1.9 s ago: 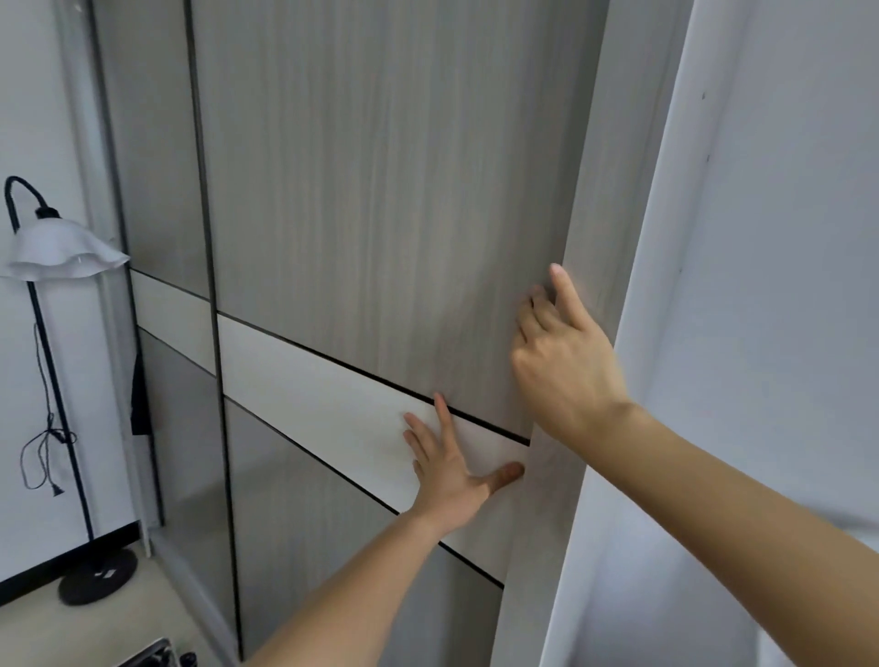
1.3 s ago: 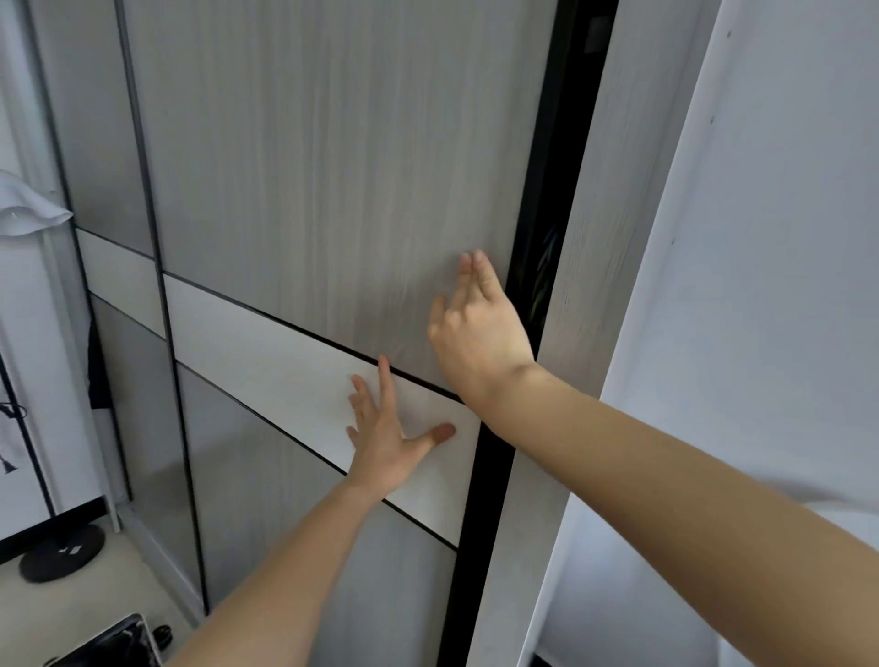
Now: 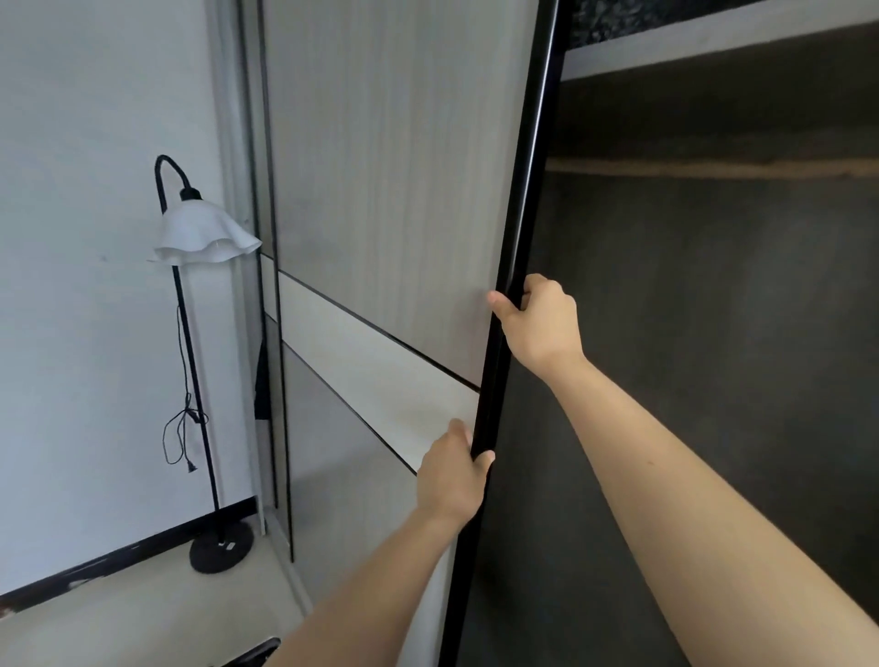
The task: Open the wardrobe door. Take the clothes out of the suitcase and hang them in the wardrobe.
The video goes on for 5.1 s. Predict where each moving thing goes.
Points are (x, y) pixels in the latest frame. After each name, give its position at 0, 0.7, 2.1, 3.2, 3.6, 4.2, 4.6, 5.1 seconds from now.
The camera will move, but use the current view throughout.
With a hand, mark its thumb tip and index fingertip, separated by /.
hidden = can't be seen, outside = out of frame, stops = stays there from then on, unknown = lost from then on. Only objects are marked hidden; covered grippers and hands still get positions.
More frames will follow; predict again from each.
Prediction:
grey sliding wardrobe door: (378, 303) (316, 267) stops
black T-shirt with grey print: hidden hidden outside outside outside outside outside (181, 543)
left hand: (486, 443)/(466, 444) (397, 383)/(379, 379) outside outside outside outside (16, 627)/(27, 636) outside/(44, 449)
right hand: (494, 291)/(515, 306) (392, 278)/(418, 262) outside outside outside outside (257, 552)/(260, 561) (349, 379)/(337, 402)

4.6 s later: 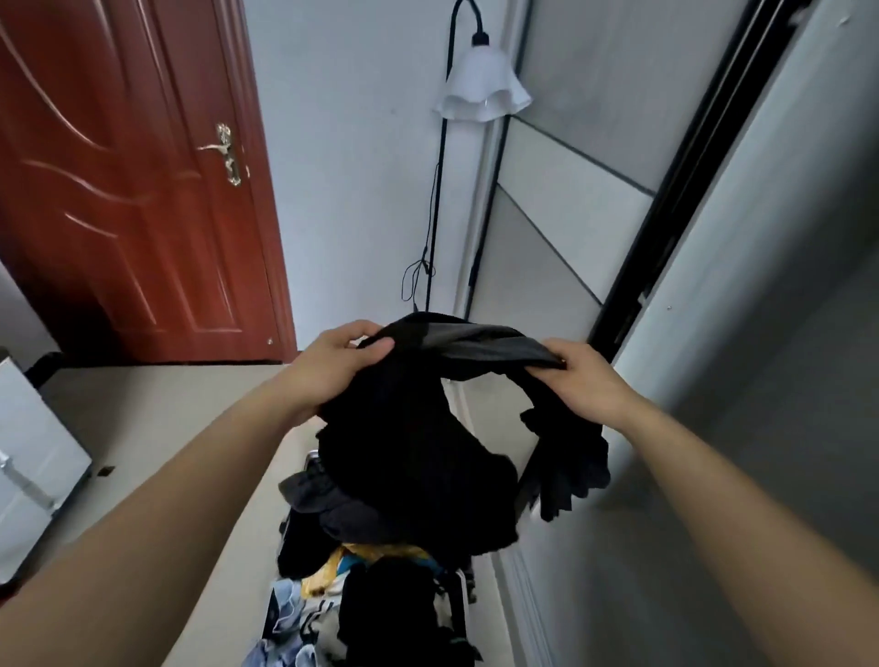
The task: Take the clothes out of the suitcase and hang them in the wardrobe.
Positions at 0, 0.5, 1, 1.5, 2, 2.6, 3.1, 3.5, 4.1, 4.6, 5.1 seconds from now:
black T-shirt with grey print: (433, 433) (497, 328) (539, 354) (634, 345) (583, 380) (539, 428) (583, 395) (627, 388) (864, 404) outside (848, 383)
left hand: (395, 341)/(396, 351) (416, 186)/(437, 219) (541, 253)/(530, 289) (583, 301)/(587, 303) (615, 226)/(634, 234) (487, 272)/(516, 280) (580, 285)/(595, 276) (534, 232)/(542, 241) (872, 221)/outside outside outside
right hand: (527, 366)/(527, 374) (661, 235)/(640, 257) (682, 221)/(650, 232) (691, 244)/(734, 250) (718, 316)/(691, 326) (702, 262)/(741, 271) (665, 300)/(681, 317) (808, 356)/(804, 353) outside unknown

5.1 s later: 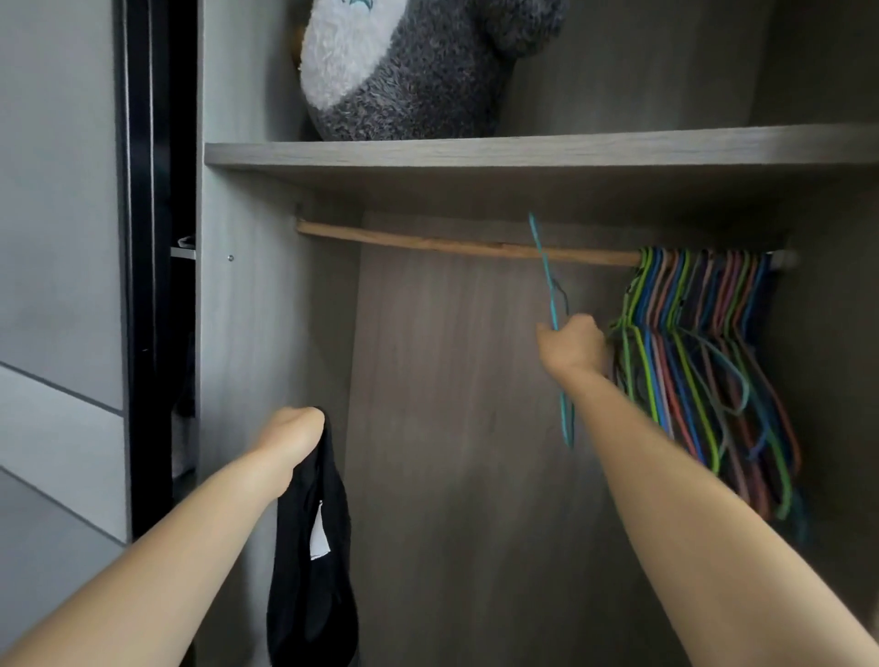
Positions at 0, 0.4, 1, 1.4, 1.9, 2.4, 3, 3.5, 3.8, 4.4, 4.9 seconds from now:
black T-shirt with grey print: (312, 564) outside outside outside outside outside outside (195, 644) (320, 562) (321, 417) (305, 381)
light blue hanger: (558, 330) (459, 435) (321, 473) (306, 529) (285, 473) (266, 451) (184, 426) (191, 397) (234, 371) (359, 258) (326, 273)
left hand: (319, 425)/(325, 429) (263, 473)/(286, 458) (196, 421)/(199, 431) (28, 487)/(12, 481) (17, 561)/(51, 540) (115, 493)/(131, 483) (44, 441)/outside (87, 411)/(77, 444) (213, 399)/(197, 408) (302, 284)/(321, 309) (255, 335)/(273, 330)
right hand: (546, 323)/(556, 335) (469, 392)/(457, 429) (338, 442)/(327, 493) (303, 509)/(342, 568) (254, 456)/(295, 485) (234, 424)/(266, 458) (325, 485)/(318, 478) (289, 451)/(281, 451) (284, 395)/(281, 416) (339, 265)/(334, 284) (288, 309)/(290, 310)

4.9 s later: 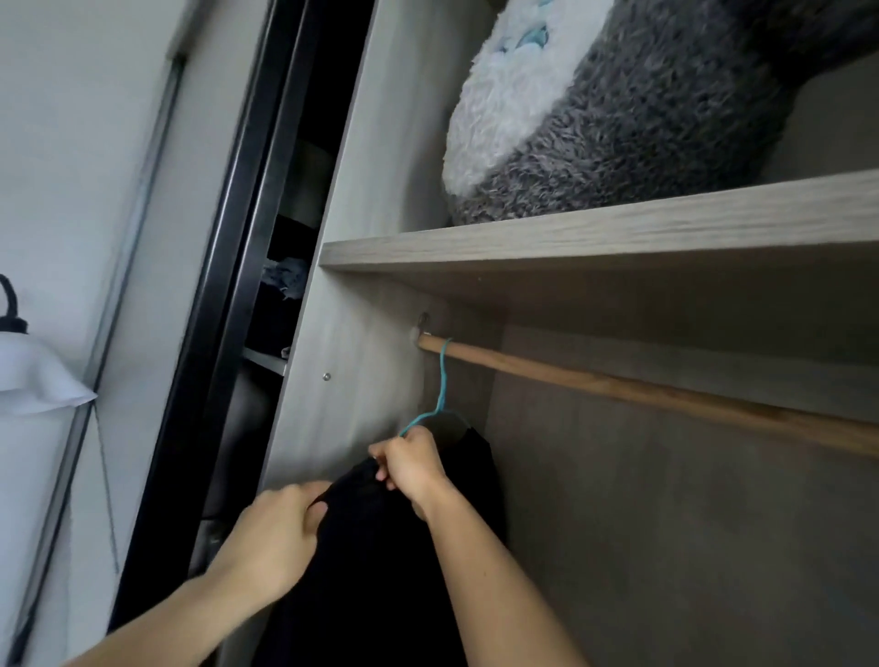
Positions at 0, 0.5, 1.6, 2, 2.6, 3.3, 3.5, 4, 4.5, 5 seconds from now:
black T-shirt with grey print: (385, 571) (328, 565) hidden hidden hidden hidden hidden hidden hidden hidden
light blue hanger: (439, 410) (413, 401) hidden hidden hidden hidden hidden hidden hidden hidden
left hand: (319, 498)/(347, 491) (272, 502)/(303, 464) unknown
right hand: (379, 455)/(380, 460) (338, 427)/(359, 431) unknown

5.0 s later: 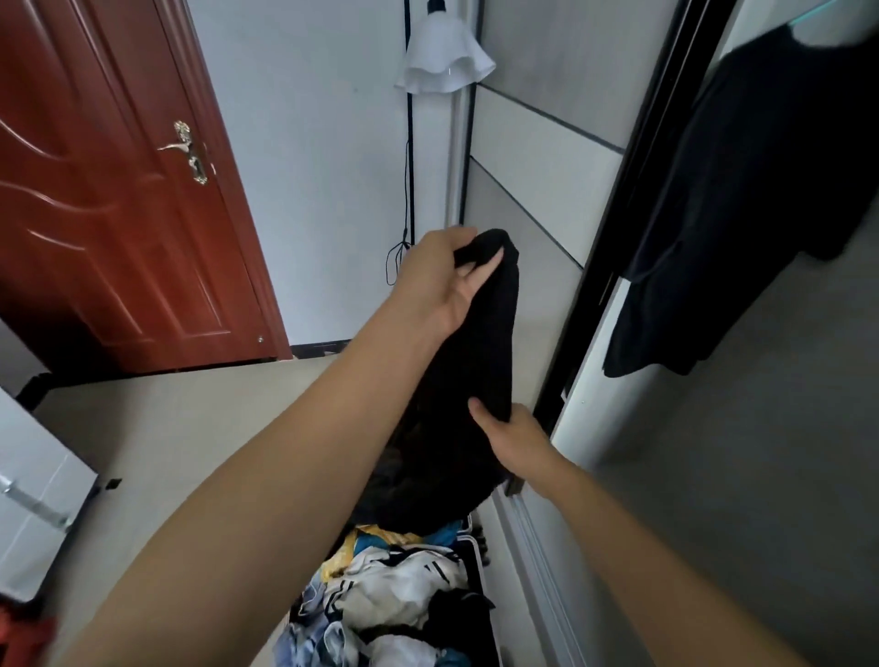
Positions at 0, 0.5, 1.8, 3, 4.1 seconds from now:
plain black T-shirt: (453, 406) (466, 397) (492, 424) (593, 440) (685, 370)
left hand: (482, 240)/(483, 230) (376, 262)/(371, 241) (508, 281)/(526, 275) (580, 361)/(567, 392) (682, 194)/(692, 197)
right hand: (467, 399)/(465, 405) (563, 257)/(556, 270) (529, 410)/(532, 426) (633, 218)/(624, 222) outside

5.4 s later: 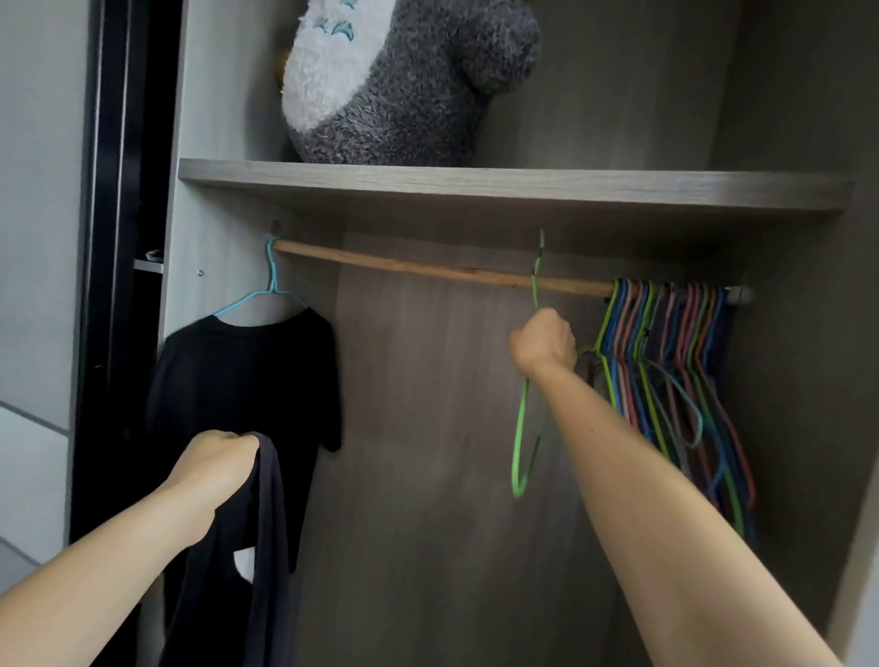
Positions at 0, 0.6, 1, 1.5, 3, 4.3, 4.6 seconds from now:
plain black T-shirt: (240, 578) outside outside outside outside (293, 424) (283, 411)
green hanger: (533, 351) (358, 455) (200, 509) (138, 596) outside (337, 275) (316, 283)
left hand: (248, 442)/(246, 451) (106, 542)/(116, 518) (28, 510)/(4, 540) outside outside (287, 320)/(295, 334) (243, 345)/(237, 364)
right hand: (525, 327)/(533, 330) (370, 426)/(376, 441) (239, 453)/(248, 495) (160, 573)/(195, 609) (111, 612)/(106, 608) (305, 294)/(308, 302) (270, 303)/(284, 314)

